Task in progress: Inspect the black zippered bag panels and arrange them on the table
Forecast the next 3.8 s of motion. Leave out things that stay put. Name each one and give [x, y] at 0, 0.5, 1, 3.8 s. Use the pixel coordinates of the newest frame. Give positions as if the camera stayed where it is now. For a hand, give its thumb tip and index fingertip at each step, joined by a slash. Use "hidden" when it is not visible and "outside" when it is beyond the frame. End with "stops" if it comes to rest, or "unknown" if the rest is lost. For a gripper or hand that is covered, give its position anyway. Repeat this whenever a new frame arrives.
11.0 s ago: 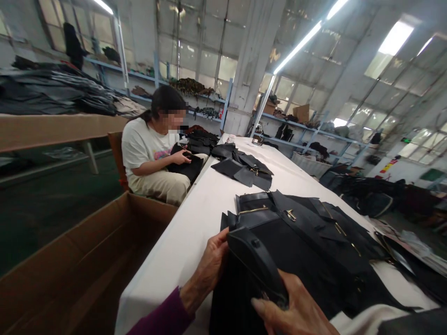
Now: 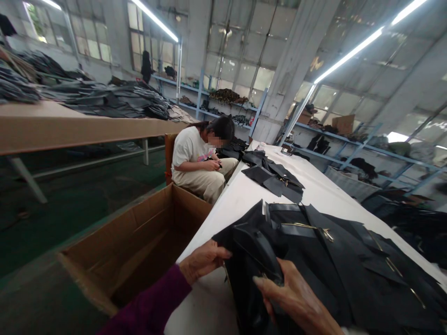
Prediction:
black handheld trimming tool: [258, 251] [260, 271] [270, 274] [322, 326]
black zippered bag panel: [246, 274] [246, 295] [249, 304] [244, 323]
left hand: [233, 257]/[233, 250] [238, 261]/[243, 253] [241, 261]/[245, 252] [266, 262]/[272, 253]
right hand: [254, 275]/[260, 285] [259, 306]/[267, 316] [267, 311]/[275, 323] outside

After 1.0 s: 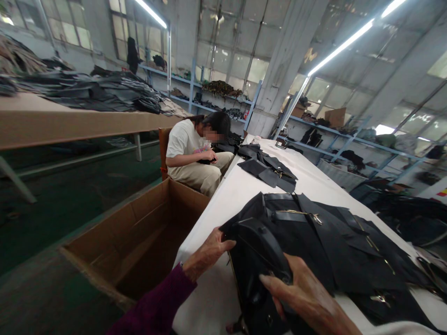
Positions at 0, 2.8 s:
black handheld trimming tool: [265, 248] [308, 285]
black zippered bag panel: [248, 274] [244, 288]
left hand: [240, 240]/[244, 233] [262, 240]/[267, 234]
right hand: [263, 276]/[270, 284] [310, 323]/[312, 325]

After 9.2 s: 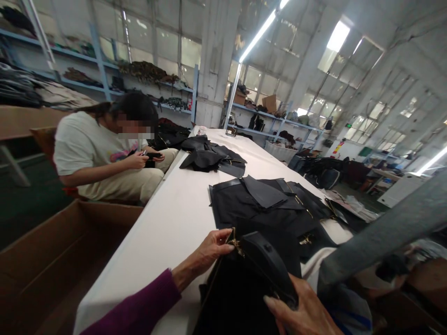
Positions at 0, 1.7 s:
black handheld trimming tool: [270, 265] [241, 272]
black zippered bag panel: [239, 288] [218, 287]
left hand: [238, 249]/[243, 240] [190, 251]/[191, 254]
right hand: [268, 295]/[274, 305] [236, 298]/[246, 309]

